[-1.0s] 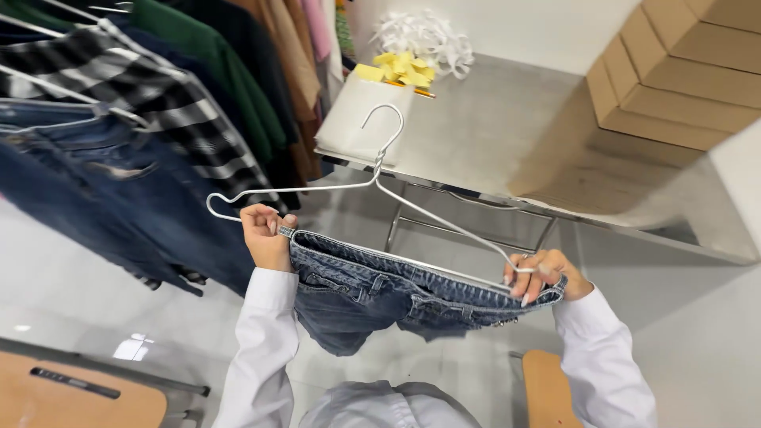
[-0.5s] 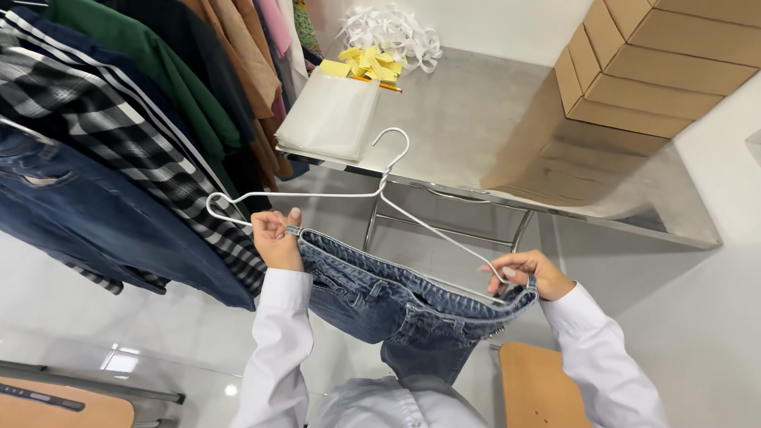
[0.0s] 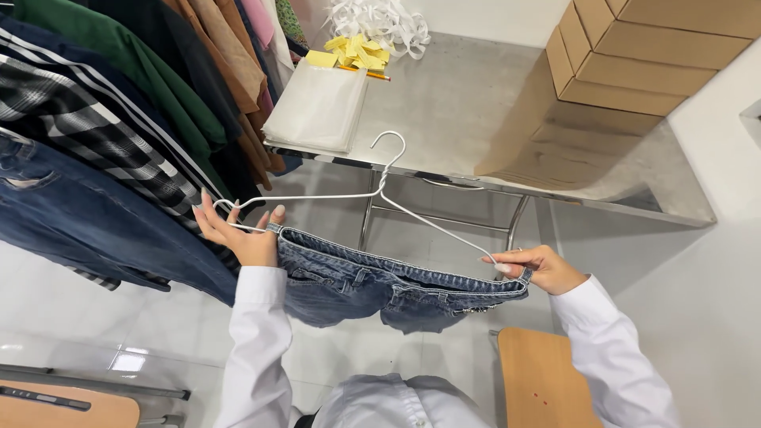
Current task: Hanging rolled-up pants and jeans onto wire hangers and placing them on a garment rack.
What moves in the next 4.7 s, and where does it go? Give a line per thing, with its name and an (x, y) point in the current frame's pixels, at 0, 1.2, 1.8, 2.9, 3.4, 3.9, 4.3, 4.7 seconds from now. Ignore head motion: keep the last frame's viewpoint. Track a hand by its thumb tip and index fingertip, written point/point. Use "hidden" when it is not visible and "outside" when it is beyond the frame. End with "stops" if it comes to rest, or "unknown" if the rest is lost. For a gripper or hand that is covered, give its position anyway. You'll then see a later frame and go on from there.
white wire hanger: (380, 193) (417, 211) (393, 212) (384, 206) (392, 199) (391, 193) (404, 215) (445, 245)
faded blue denim jeans: (390, 294) (391, 296) (374, 301) (376, 305) (387, 303) (381, 292) (372, 290) (379, 302)
left hand: (285, 200)/(205, 194) (275, 215)/(268, 219) (243, 222)/(250, 236) (249, 209)/(253, 227) (259, 204)/(264, 221) (247, 208)/(261, 224) (256, 209)/(276, 224) (302, 218)/(316, 227)
right hand: (502, 266)/(487, 257) (511, 282)/(505, 267) (515, 273)/(491, 242) (525, 283)/(490, 239) (527, 282)/(475, 228) (492, 232)/(482, 225) (520, 240)/(477, 242) (450, 252)/(447, 256)

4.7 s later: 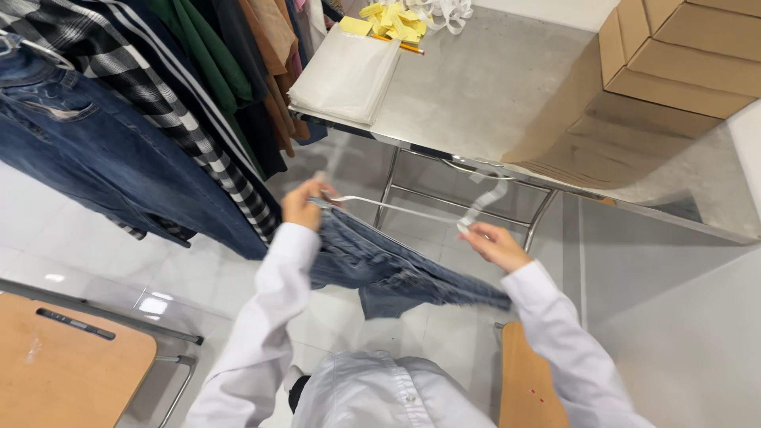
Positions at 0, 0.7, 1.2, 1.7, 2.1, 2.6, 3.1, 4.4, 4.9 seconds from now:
white wire hanger: (460, 225) (466, 239) (490, 234) (479, 239) (469, 225) (467, 215) (459, 210) (202, 194) outside
faded blue denim jeans: (386, 273) (395, 283) (410, 281) (403, 296) (410, 288) (421, 276) (418, 276) (259, 286) (22, 227)
left hand: (320, 181)/(332, 192) (348, 203)/(340, 203) (348, 253)/(364, 240) (376, 275)/(391, 261) (341, 218)/(339, 220) (380, 214)/(364, 213) (377, 190)/(366, 193) (165, 237)/(160, 232) outside
right hand: (464, 233)/(461, 237) (464, 241)/(473, 258) (487, 217)/(490, 236) (471, 219)/(472, 239) (463, 203)/(463, 225) (464, 192)/(463, 212) (474, 229)/(475, 236) (307, 206)/(323, 216) (59, 121)/(80, 136)

